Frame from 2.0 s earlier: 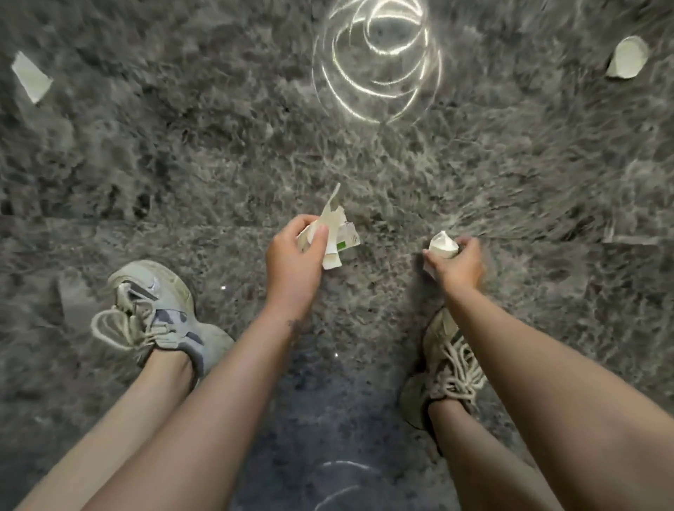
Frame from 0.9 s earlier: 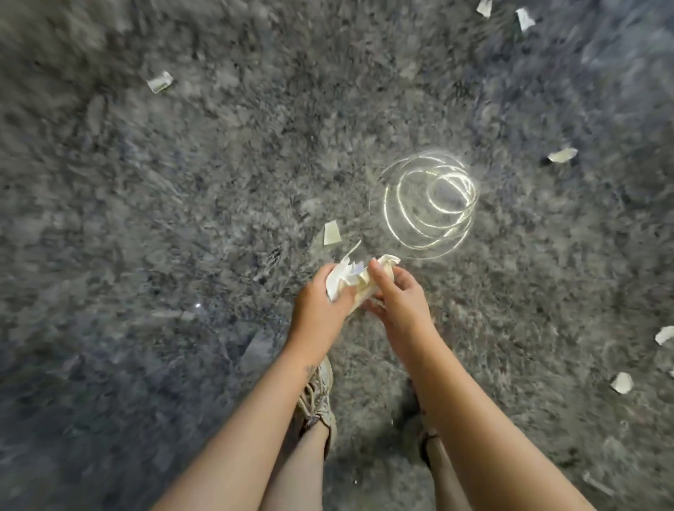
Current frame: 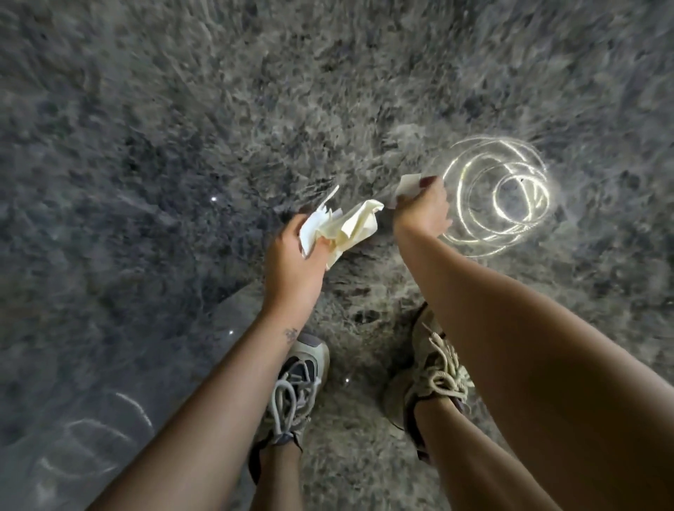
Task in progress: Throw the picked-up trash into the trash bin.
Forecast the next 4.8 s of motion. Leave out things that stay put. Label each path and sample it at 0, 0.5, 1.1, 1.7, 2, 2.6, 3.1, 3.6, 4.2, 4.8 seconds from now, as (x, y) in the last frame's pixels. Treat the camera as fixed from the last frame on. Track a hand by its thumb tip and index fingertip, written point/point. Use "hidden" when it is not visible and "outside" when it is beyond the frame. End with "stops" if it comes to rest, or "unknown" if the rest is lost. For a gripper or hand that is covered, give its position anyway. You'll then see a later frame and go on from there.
bunch of torn paper scraps: (333, 228) (268, 30) hidden outside outside outside hidden hidden outside outside
crumpled white paper: (357, 222) (342, 0) hidden outside outside outside hidden hidden hidden hidden
flat four-sided paper scrap: (409, 186) outside hidden outside outside outside outside hidden hidden hidden
left hand: (323, 236)/(325, 218) (234, 64)/(234, 13) unknown
right hand: (409, 195)/(423, 184) outside unknown

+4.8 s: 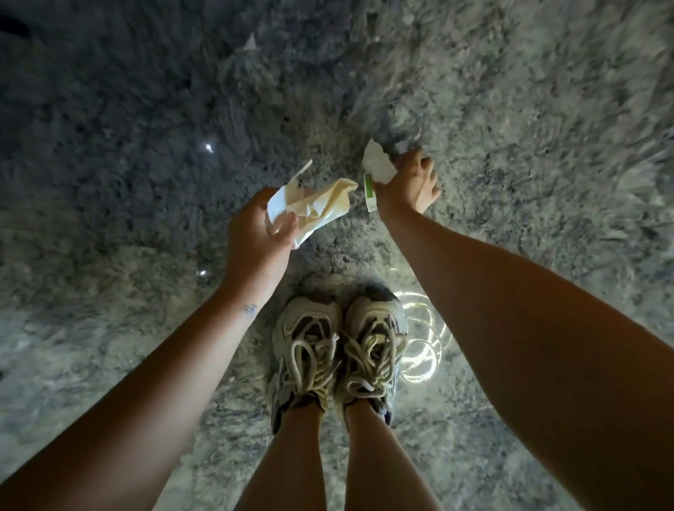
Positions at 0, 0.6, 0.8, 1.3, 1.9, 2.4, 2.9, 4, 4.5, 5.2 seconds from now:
bunch of torn paper scraps: (307, 208) (339, 206) (541, 202) outside outside outside outside outside outside outside
paper scrap with green label: (370, 193) (451, 238) (617, 344) outside outside (601, 377) outside outside outside outside
long torn paper scrap: (378, 162) (481, 209) (637, 315) outside outside (600, 383) outside outside outside outside
left hand: (291, 209)/(291, 191) (308, 211)/(316, 187) (501, 199)/(521, 146) outside outside outside outside outside outside outside
right hand: (374, 173)/(406, 159) (450, 242)/(485, 239) (622, 361)/(653, 346) outside outside (603, 391)/(604, 392) outside outside outside outside

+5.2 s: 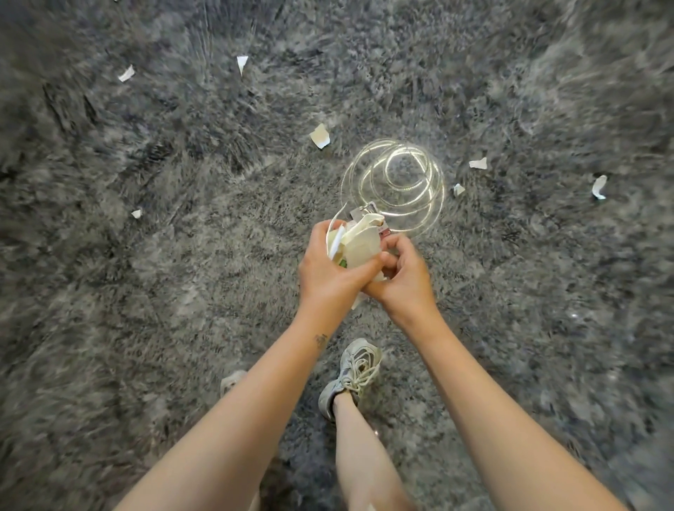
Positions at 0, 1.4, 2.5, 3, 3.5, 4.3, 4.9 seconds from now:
bunch of torn paper scraps: (356, 242) (301, 230) (306, 223) (282, 195) (264, 162) (224, 163) (158, 231)
paper scrap with green label: (343, 261) (295, 238) (299, 232) (276, 204) (260, 172) (222, 172) (160, 240)
long torn paper scrap: (362, 248) (303, 230) (308, 224) (285, 194) hidden hidden hidden
small curved paper scrap: hidden (356, 257) (366, 221) (348, 200) (314, 138) (284, 138) (148, 197)
red and white blister package: (369, 214) (369, 214) (368, 224) (357, 205) (319, 147) (292, 143) (156, 202)
left hand: (390, 257)/(352, 228) (312, 229)/(299, 221) (316, 223)/(303, 216) (294, 194)/(278, 185) (275, 160)/(261, 154) (233, 158)/(218, 155) (164, 223)/(150, 228)
right hand: (350, 281)/(372, 257) (353, 263)/(366, 258) (366, 223)/(386, 216) (350, 204)/(359, 201) (313, 148)/(325, 133) (287, 149)/(291, 138) (152, 204)/(152, 193)

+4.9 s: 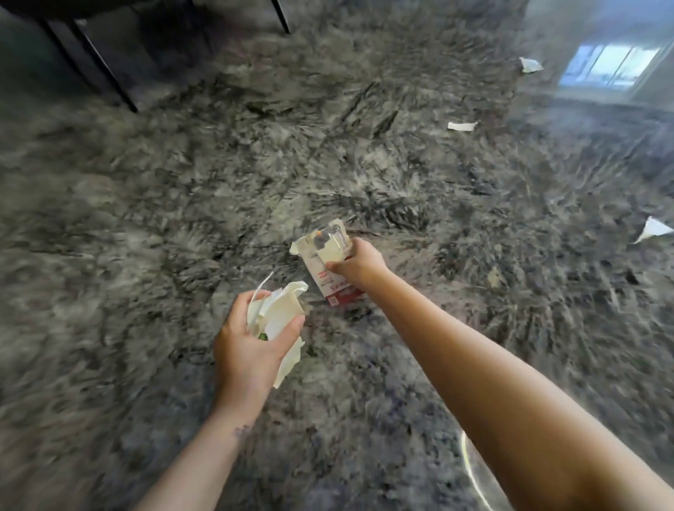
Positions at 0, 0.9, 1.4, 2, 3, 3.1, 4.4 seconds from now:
bunch of torn paper scraps: (279, 318) (257, 335) (508, 325) outside hidden hidden hidden
paper scrap with green label: (262, 336) (242, 352) (484, 337) outside hidden hidden outside
small curved paper scrap: (331, 251) (295, 244) (577, 263) outside hidden outside outside
red and white blister package: (331, 263) (294, 257) (564, 275) outside outside outside hidden
left hand: (302, 318)/(277, 303) (280, 331)/(253, 318) (551, 336)/(508, 298) outside unknown
right hand: (323, 263)/(340, 251) (291, 254)/(306, 242) (561, 273)/(584, 266) outside unknown

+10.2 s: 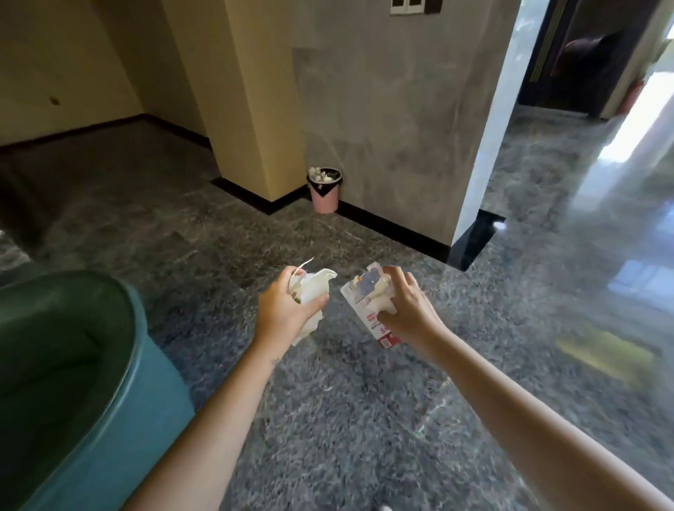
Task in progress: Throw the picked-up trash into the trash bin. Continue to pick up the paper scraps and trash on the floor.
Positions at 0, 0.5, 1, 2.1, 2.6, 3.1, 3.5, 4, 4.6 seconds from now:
bunch of torn paper scraps: (312, 292) (313, 166) (327, 112) (315, 126) (323, 164) (324, 165) (326, 164) (318, 142) hidden
red and white blister package: (372, 305) (343, 163) (348, 116) (328, 115) (327, 154) (328, 153) (326, 151) (326, 151) hidden
left hand: (327, 296)/(306, 279) (319, 175)/(307, 171) (332, 123)/(326, 118) (317, 128)/(312, 129) (325, 165)/(322, 167) (327, 164)/(323, 168) (325, 164)/(324, 166) (315, 135)/(313, 137) (263, 81)/(259, 82)
right hand: (382, 309)/(381, 269) (353, 179)/(346, 163) (355, 133)/(354, 123) (331, 128)/(334, 127) (330, 166)/(334, 162) (332, 165)/(334, 162) (330, 160)/(332, 159) (319, 135)/(319, 135) (265, 79)/(261, 80)

